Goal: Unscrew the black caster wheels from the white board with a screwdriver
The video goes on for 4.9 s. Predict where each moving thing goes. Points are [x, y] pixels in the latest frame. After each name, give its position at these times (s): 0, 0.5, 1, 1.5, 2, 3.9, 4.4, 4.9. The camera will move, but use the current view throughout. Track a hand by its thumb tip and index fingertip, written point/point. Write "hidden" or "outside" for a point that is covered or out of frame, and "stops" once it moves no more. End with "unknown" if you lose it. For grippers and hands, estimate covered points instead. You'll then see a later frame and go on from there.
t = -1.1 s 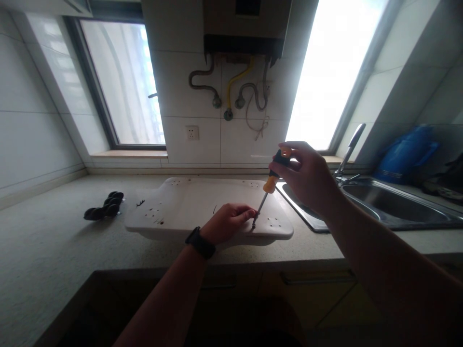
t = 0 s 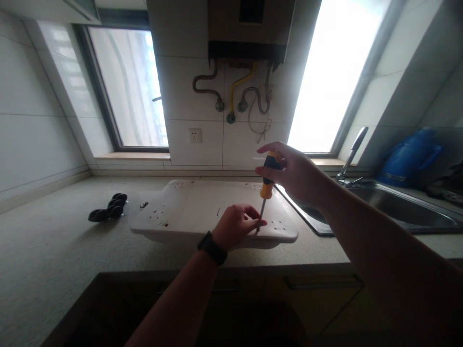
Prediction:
yellow and black screwdriver: [266, 190] [266, 189] [264, 187] [270, 184] [275, 175] hidden hidden hidden
long dark screw: [258, 229] [258, 229] [258, 229] [259, 227] [260, 222] [134, 215] stops
left hand: [269, 223]/[263, 219] [270, 222]/[265, 223] [272, 223]/[258, 221] [268, 217]/[265, 217] [255, 201]/[259, 207] [133, 217]/[135, 209] [128, 197]/[138, 197] [186, 241]/[199, 227]
right hand: [253, 171]/[259, 154] [256, 170]/[257, 152] [259, 167]/[262, 150] [264, 164]/[271, 148] [272, 152]/[280, 136] unknown

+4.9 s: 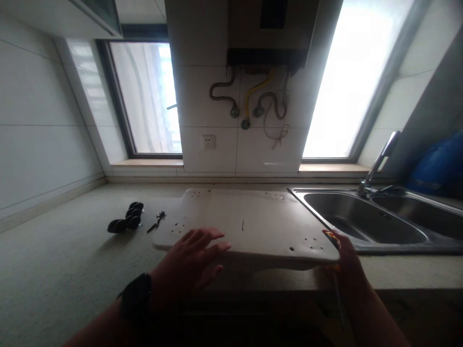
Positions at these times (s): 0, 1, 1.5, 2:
left hand: [215, 263]/[228, 247] [193, 234]/[204, 228] [191, 237]/[185, 223] [193, 229]/[187, 221]

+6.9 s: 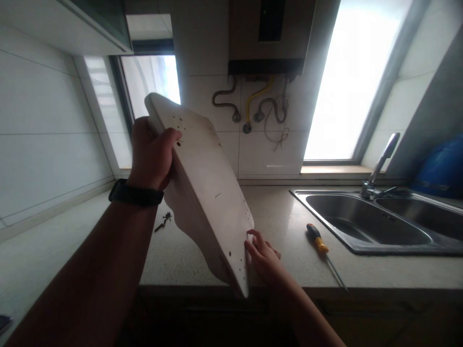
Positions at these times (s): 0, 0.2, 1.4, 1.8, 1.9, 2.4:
white board with screw holes: [211, 196] [216, 183] [232, 171] [227, 180] [224, 186] [221, 234]
left hand: [174, 137]/[163, 131] [206, 122]/[189, 105] [201, 119]/[194, 107] [179, 121]/[183, 115] [177, 123]/[185, 120] [176, 169]/[182, 169]
right hand: [247, 241]/[246, 235] [241, 243]/[239, 233] [292, 215]/[292, 203] [279, 197]/[273, 189] [276, 193]/[269, 184] [262, 209]/[255, 199]

